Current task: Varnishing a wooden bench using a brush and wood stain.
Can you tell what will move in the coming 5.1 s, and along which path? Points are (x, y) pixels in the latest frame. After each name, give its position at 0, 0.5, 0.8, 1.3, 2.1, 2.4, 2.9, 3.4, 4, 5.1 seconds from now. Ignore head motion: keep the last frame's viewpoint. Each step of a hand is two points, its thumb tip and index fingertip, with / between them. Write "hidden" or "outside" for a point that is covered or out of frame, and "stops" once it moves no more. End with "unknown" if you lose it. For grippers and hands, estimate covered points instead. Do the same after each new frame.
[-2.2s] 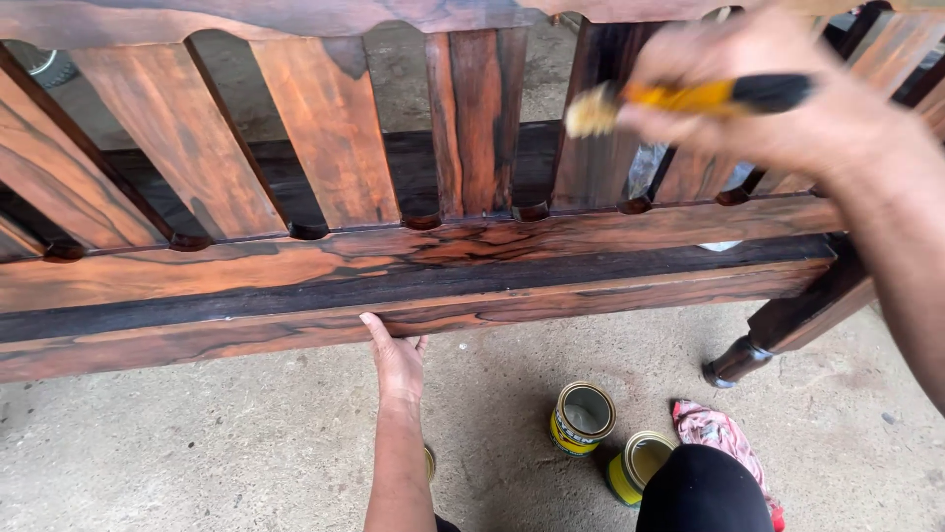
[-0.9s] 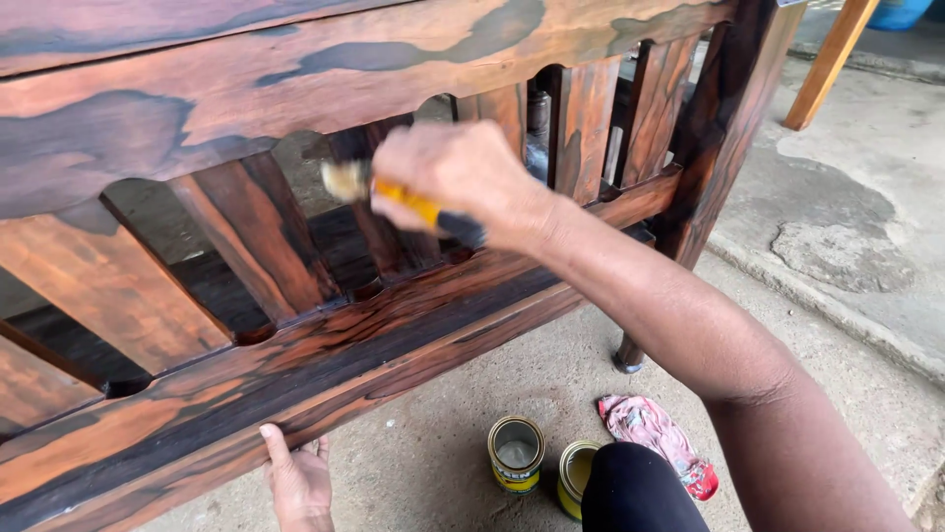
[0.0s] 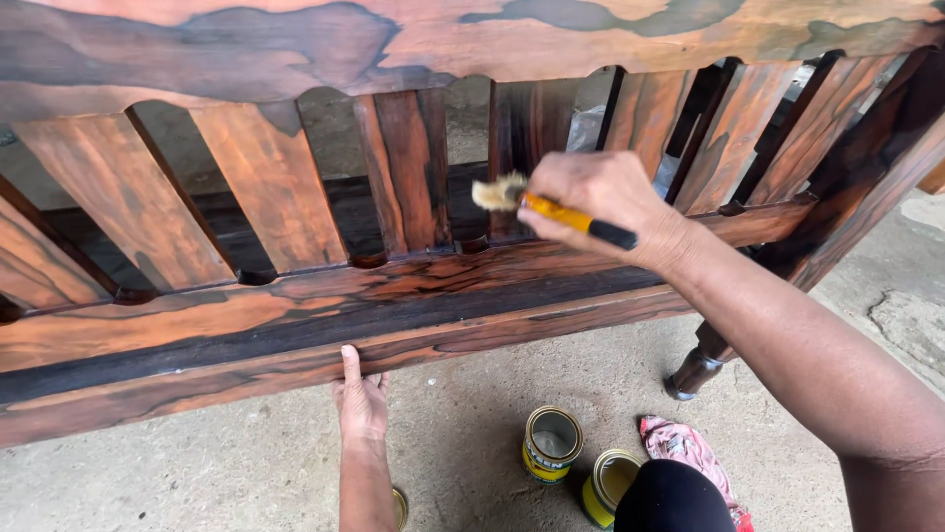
paintbrush with yellow and black handle: (552, 211) (546, 210) (554, 223) (563, 282) (561, 266) (695, 190) (681, 208) (657, 248) (659, 242) (724, 156)
right hand: (527, 211)/(547, 199) (519, 225)/(544, 209) (542, 231)/(564, 222) (539, 259)/(561, 258) (541, 246)/(564, 239) (626, 201)/(649, 188) (642, 226)/(662, 215) (631, 250)/(654, 236) (631, 238)/(656, 228) (676, 151)/(711, 146)

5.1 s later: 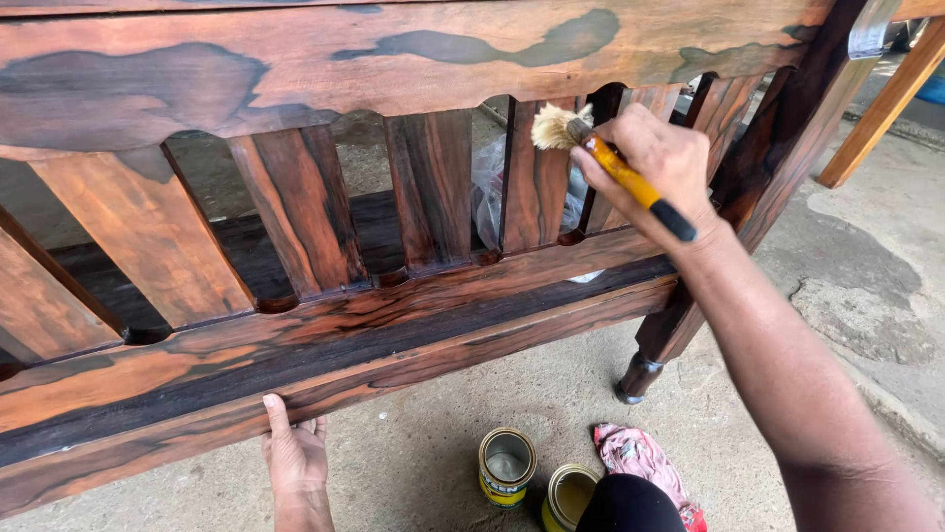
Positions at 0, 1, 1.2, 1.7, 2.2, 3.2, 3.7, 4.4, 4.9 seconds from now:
paintbrush with yellow and black handle: (613, 166) (353, 263) (385, 157) (332, 266) (307, 298) (334, 260) (330, 302) (322, 290) (337, 277)
left hand: (270, 399)/(270, 399) (268, 405)/(260, 406) (268, 405)/(256, 413) (271, 404)/(265, 410) (272, 406)/(260, 412) (268, 407)/(257, 417) stops
right hand: (569, 164)/(600, 157) (317, 290)/(333, 276) (315, 181)/(338, 160) (297, 279)/(324, 268) (290, 311)/(323, 294) (308, 278)/(328, 258) (301, 277)/(320, 269) (302, 303)/(330, 284) (313, 309)/(345, 276)

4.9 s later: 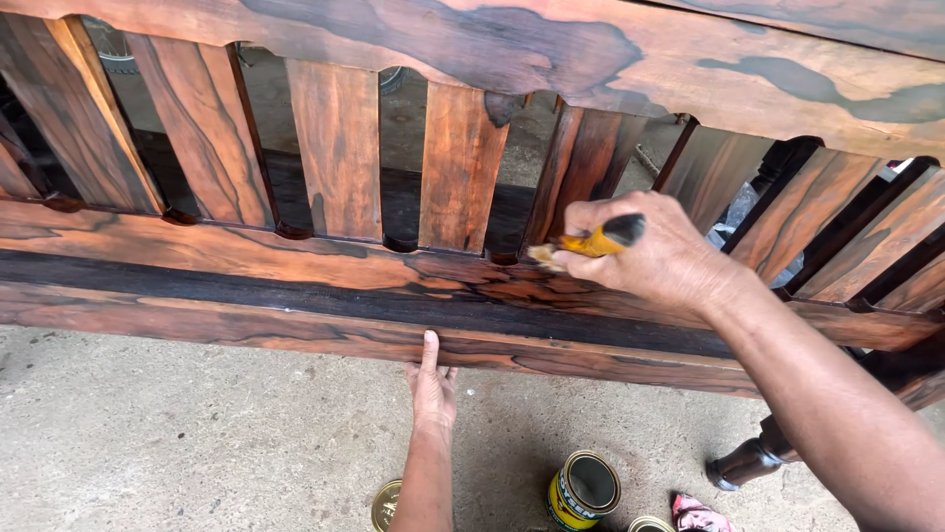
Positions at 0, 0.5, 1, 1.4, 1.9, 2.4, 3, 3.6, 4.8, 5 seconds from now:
paintbrush with yellow and black handle: (585, 244) (680, 165) (501, 244) (479, 228) (461, 229) (609, 339) (638, 393) (801, 398) (892, 401) (828, 392)
left hand: (433, 337)/(405, 344) (415, 330)/(385, 332) (419, 328)/(393, 330) (420, 327)/(392, 334) (420, 329)/(396, 332) (415, 338)/(389, 337) (412, 345)/(388, 338) (409, 343)/(389, 338) (379, 364)/(394, 357) (475, 407)/(474, 404)
right hand: (556, 264)/(589, 246) (603, 175)/(630, 160) (482, 258)/(508, 246) (454, 228)/(480, 223) (441, 253)/(477, 239) (577, 317)/(585, 323) (633, 344)/(650, 351) (785, 360)/(788, 373) (887, 365)/(898, 383) (806, 353)/(820, 362)

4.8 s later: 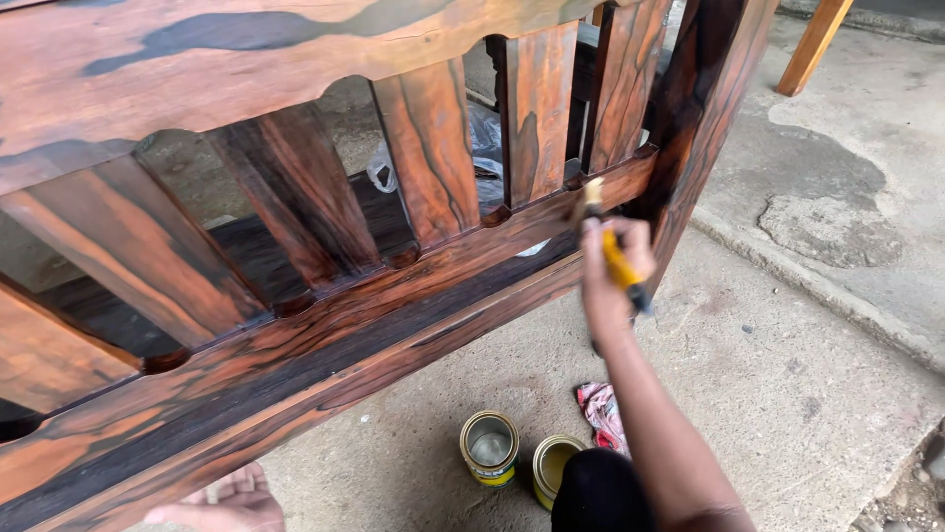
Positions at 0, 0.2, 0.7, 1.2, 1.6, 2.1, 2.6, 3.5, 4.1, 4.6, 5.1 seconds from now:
paintbrush with yellow and black handle: (611, 251) (554, 278) (643, 189) (630, 256) (657, 166) (614, 245) (525, 397) (624, 354) (610, 364) (653, 361) (608, 356)
yellow Boysen can with grayish interior: (489, 448) (489, 448) (482, 457) (490, 450) (493, 454) (478, 443) (445, 446) (435, 447) (418, 459) stops
yellow and green can of amber varnish: (557, 470) (557, 470) (557, 470) (557, 470) (557, 470) (557, 470) (557, 470) (557, 470) (562, 464) (566, 460) (521, 428)
left hand: (162, 503)/(202, 471) (340, 451)/(342, 445) (498, 497)/(444, 429) (508, 491)/(457, 426) (463, 434)/(441, 413) (497, 458)/(440, 417) (475, 477)/(391, 426) (466, 464)/(407, 447) unknown
right hand: (595, 223)/(609, 234) (522, 254)/(538, 254) (592, 195)/(608, 197) (594, 242)/(607, 245) (601, 171)/(609, 162) (562, 246)/(578, 237) (488, 413)/(492, 402) (594, 347)/(600, 343) (582, 356)/(585, 359) (621, 352)/(621, 356) (576, 354)/(578, 358)

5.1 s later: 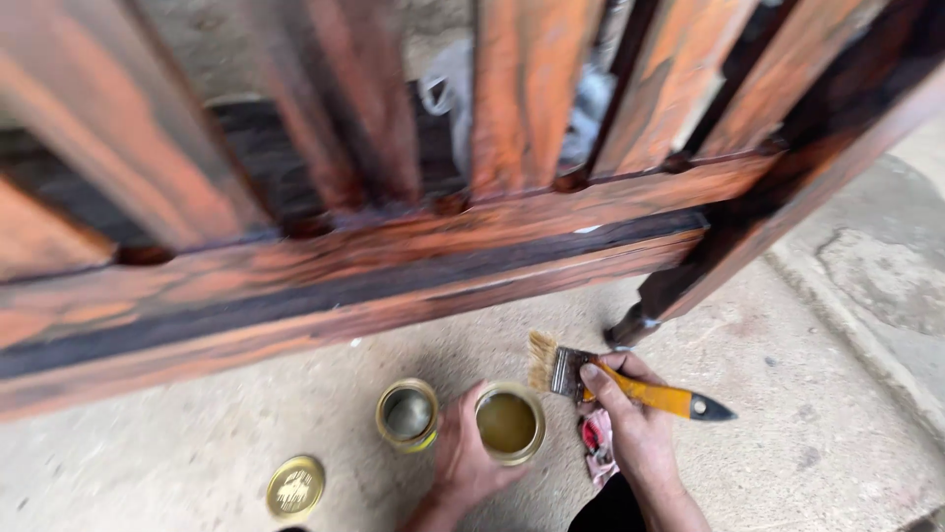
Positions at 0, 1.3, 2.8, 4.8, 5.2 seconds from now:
paintbrush with yellow and black handle: (625, 384) (374, 383) (407, 349) hidden (555, 333)
yellow and green can of amber varnish: (505, 424) (364, 392) (382, 394) (307, 407) (324, 415)
left hand: (530, 466)/(479, 381) (384, 432)/(298, 361) (392, 433)/(332, 358) (347, 418)/(237, 355) (351, 437)/(263, 354)
right hand: (590, 370)/(590, 374) (369, 402)/(371, 373) (388, 368)/(419, 367) unknown

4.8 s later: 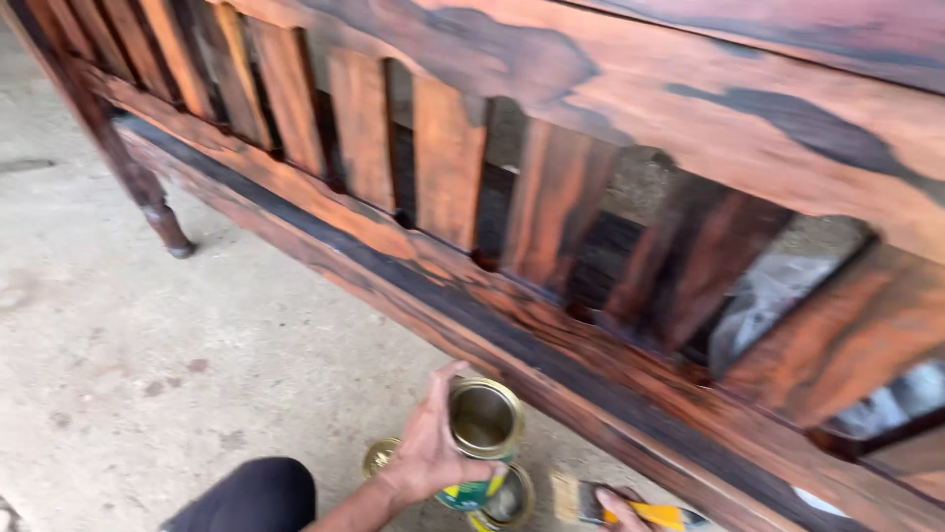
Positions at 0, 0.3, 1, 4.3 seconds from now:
paintbrush with yellow and black handle: hidden outside (330, 66) (291, 19)
yellow and green can of amber varnish: (480, 436) (475, 447) (286, 387) (228, 378)
left hand: (499, 467)/(460, 362) (493, 485)/(473, 372) (301, 418)/(302, 335) (245, 342)/(231, 326)

